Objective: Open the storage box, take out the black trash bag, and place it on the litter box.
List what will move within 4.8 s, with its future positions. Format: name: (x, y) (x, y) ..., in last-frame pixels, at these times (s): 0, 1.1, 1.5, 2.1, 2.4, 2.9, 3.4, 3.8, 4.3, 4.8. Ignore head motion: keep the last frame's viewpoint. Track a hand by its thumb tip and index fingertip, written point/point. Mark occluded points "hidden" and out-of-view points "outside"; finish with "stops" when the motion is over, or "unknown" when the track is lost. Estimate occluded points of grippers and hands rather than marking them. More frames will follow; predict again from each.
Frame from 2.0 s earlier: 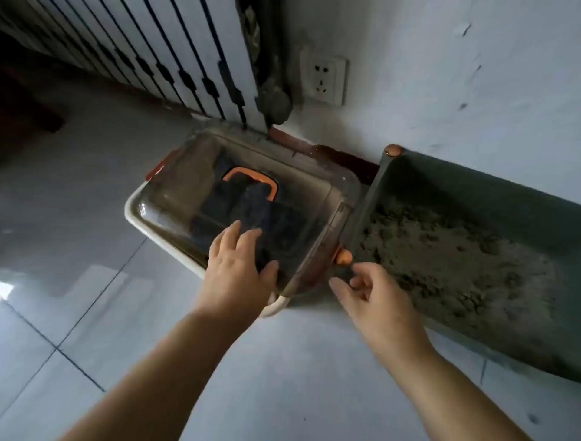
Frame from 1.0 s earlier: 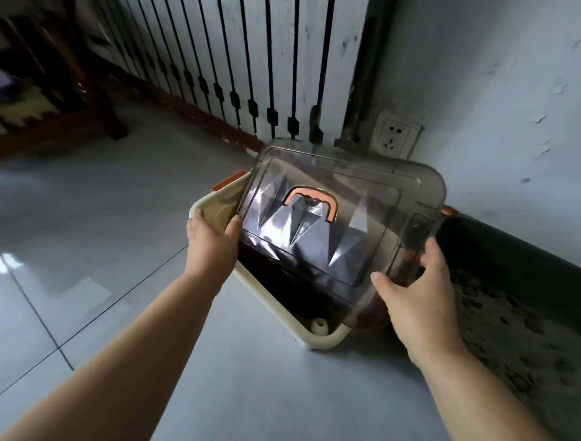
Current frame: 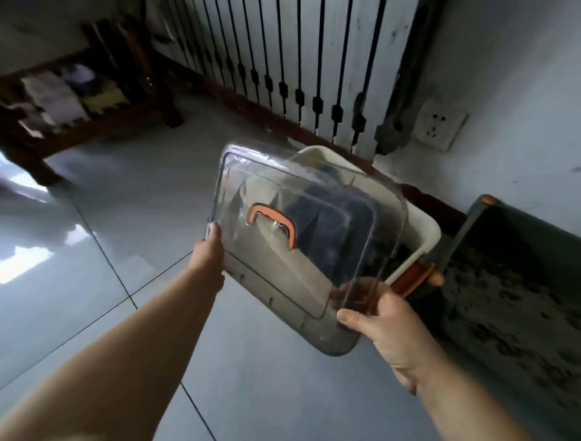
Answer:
clear plastic lid with orange handle: (304, 241) (304, 304) stops
black plastic trash bag: (340, 236) (351, 235) (357, 233) (444, 234) (471, 278) (509, 365) (499, 391) (513, 379) (472, 384) (462, 415)
left hand: (215, 217)/(226, 240) (353, 229)/(332, 191) (357, 175)/(363, 185) (421, 208)/(397, 164) (541, 315)/(521, 259) (524, 377)/(554, 352) (505, 406)/(521, 410) (526, 355)/(500, 334) (471, 331)/(490, 344) (531, 356)/(489, 282)
right hand: (335, 312)/(336, 294) (400, 244)/(387, 228) (386, 251)/(417, 223) (548, 246)/(545, 237) outside outside (561, 350)/(556, 332) outside/(576, 344) (579, 362)/outside (572, 363)/(578, 393)

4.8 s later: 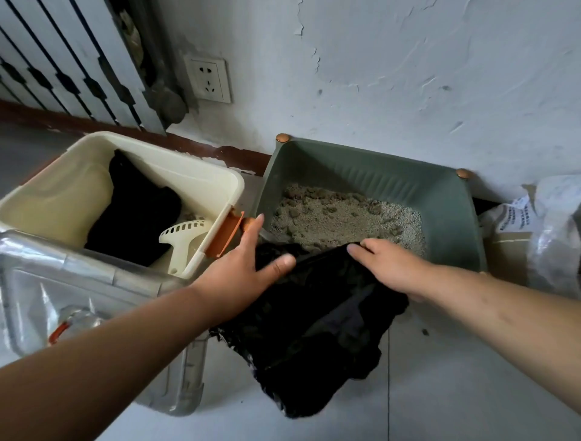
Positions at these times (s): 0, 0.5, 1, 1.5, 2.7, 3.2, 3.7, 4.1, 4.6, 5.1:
black plastic trash bag: (309, 323) (295, 297) (308, 354) (278, 368) (295, 328) (299, 321) (323, 354) (336, 333) (352, 357) (318, 358)
cream slotted litter scoop: (182, 240) (182, 240) (182, 240) (170, 238) (229, 185) (309, 216) (333, 188) (346, 203) (385, 205) (313, 223)
left hand: (299, 257)/(269, 210) (255, 259)/(261, 269) (266, 302)/(264, 300) (232, 330)/(231, 332) (260, 310)/(260, 315) (255, 305)/(277, 286) (285, 274)/(300, 290) (304, 292)/(299, 301) (308, 283)/(311, 293) (259, 281)/(268, 309)
right hand: (345, 245)/(355, 263) (346, 352)/(323, 324) (261, 232)/(259, 240) (161, 238)/(159, 239) (263, 207)/(261, 218) (314, 282)/(319, 281) (322, 272)/(338, 252) (341, 276)/(357, 267) (357, 275)/(380, 267) (322, 299)/(332, 286)

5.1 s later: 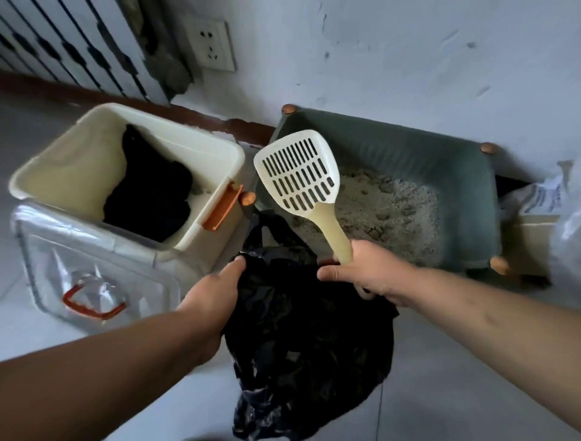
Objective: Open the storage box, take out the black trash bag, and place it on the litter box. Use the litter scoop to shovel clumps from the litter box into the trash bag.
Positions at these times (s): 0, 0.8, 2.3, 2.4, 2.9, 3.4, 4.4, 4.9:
black plastic trash bag: (304, 332) (341, 344) (309, 332) (314, 331) (311, 338) (300, 342) (306, 346) (300, 327)
cream slotted litter scoop: (313, 198) (371, 216) (385, 215) (382, 220) (396, 222) (392, 212) (352, 238) (329, 299)
left hand: (249, 254)/(259, 282) (274, 299)/(276, 308) (265, 284)/(259, 277) (281, 286)/(269, 280) (291, 273)/(276, 278) (272, 275)/(259, 284) (275, 280)/(259, 289) (242, 263)/(237, 272)
right hand: (309, 275)/(326, 263) (368, 251)/(375, 260) (386, 244)/(383, 248) (388, 251)/(385, 252) (400, 253)/(399, 257) (397, 249)/(394, 252) (383, 273)/(377, 272) (383, 315)/(376, 310)

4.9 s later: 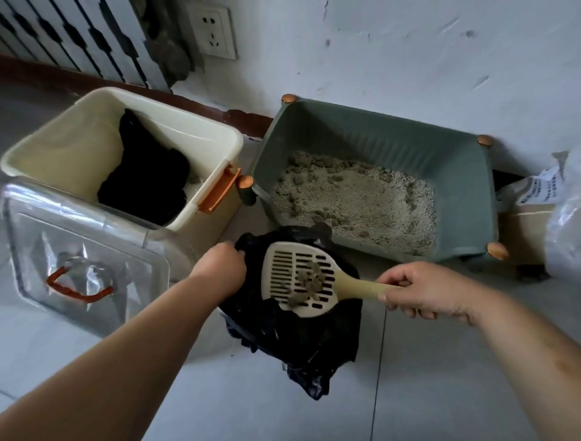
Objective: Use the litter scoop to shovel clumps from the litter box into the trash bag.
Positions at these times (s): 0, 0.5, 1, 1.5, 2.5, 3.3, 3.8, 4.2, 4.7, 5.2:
black plastic trash bag: (295, 314) (309, 348) (305, 348) (307, 349) (313, 337) (309, 339) (312, 340) (311, 340) (313, 340) (312, 345)
cream slotted litter scoop: (325, 283) (332, 327) (328, 307) (352, 253) (334, 221) (343, 208) (360, 210) (360, 204) (361, 207) (331, 256)
left hand: (237, 247)/(232, 257) (262, 279)/(256, 286) (254, 278)/(249, 287) (261, 280)/(253, 292) (265, 275)/(260, 287) (261, 277)/(256, 290) (265, 275)/(260, 286) (267, 276)/(262, 287) (268, 273)/(263, 285) (260, 270)/(256, 284)
right hand: (380, 298)/(373, 294) (385, 322)/(372, 313) (391, 307)/(375, 297) (407, 286)/(403, 275) (357, 238)/(354, 245) (362, 241)/(360, 239) (374, 241)/(374, 241) (375, 238)/(374, 238) (379, 240)/(380, 239) (392, 283)/(377, 269)

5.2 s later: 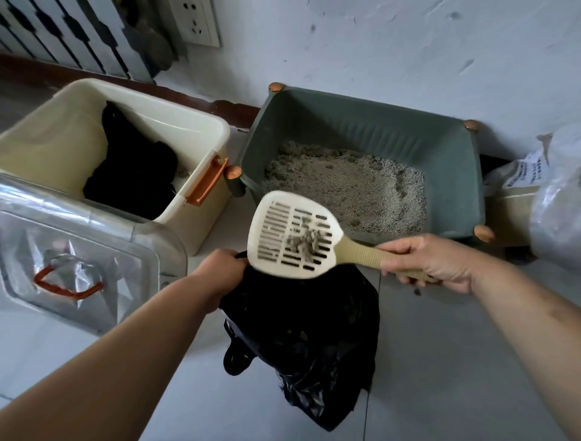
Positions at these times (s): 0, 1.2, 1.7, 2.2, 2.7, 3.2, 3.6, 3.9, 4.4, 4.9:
black plastic trash bag: (306, 332) (307, 322) (309, 317) (307, 311) (305, 312) (305, 311) (301, 312) (301, 310) (305, 312) (308, 319)
cream slotted litter scoop: (322, 244) (364, 205) (383, 192) (313, 168) (329, 166) (313, 205) (301, 190) (305, 179) (340, 178) (369, 187)
left hand: (252, 261)/(248, 275) (255, 260)/(255, 271) (262, 256)/(259, 270) (259, 253)/(260, 266) (255, 252)/(258, 264) (258, 252)/(261, 264) (253, 255)/(256, 267) (251, 257)/(255, 269) (256, 254)/(260, 263) (265, 255)/(269, 263)
right hand: (382, 268)/(368, 255) (394, 235)/(389, 237) (382, 212)/(378, 215) (329, 194)/(330, 190) (346, 199)/(345, 194) (335, 224)/(330, 225) (306, 211)/(302, 214) (310, 200)/(308, 200) (351, 217)/(349, 213) (383, 228)/(383, 220)

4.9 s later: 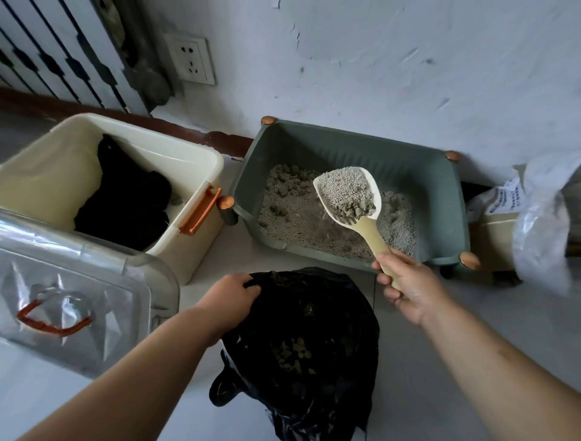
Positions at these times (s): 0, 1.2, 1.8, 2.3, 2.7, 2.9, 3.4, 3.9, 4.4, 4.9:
black plastic trash bag: (302, 351) (301, 351) (301, 351) (298, 348) (294, 360) (293, 355) (292, 351) (296, 352) (298, 353) (297, 346)
cream slotted litter scoop: (359, 216) (349, 216) (345, 227) (327, 238) (323, 302) (319, 311) (340, 244) (392, 237) (366, 243) (327, 240)
left hand: (258, 285)/(262, 293) (259, 285)/(260, 296) (257, 284)/(258, 294) (248, 278)/(253, 289) (239, 279)/(243, 288) (241, 279)/(243, 291) (242, 281)/(242, 296) (248, 281)/(248, 295) (251, 283)/(251, 295) (255, 279)/(257, 292)
right hand: (374, 255)/(374, 247) (376, 260)/(373, 249) (376, 267)/(370, 257) (373, 276)/(365, 262) (384, 320)/(363, 301) (381, 324)/(356, 304) (393, 281)/(377, 255) (418, 254)/(415, 263) (399, 258)/(393, 265) (338, 264)/(333, 264)

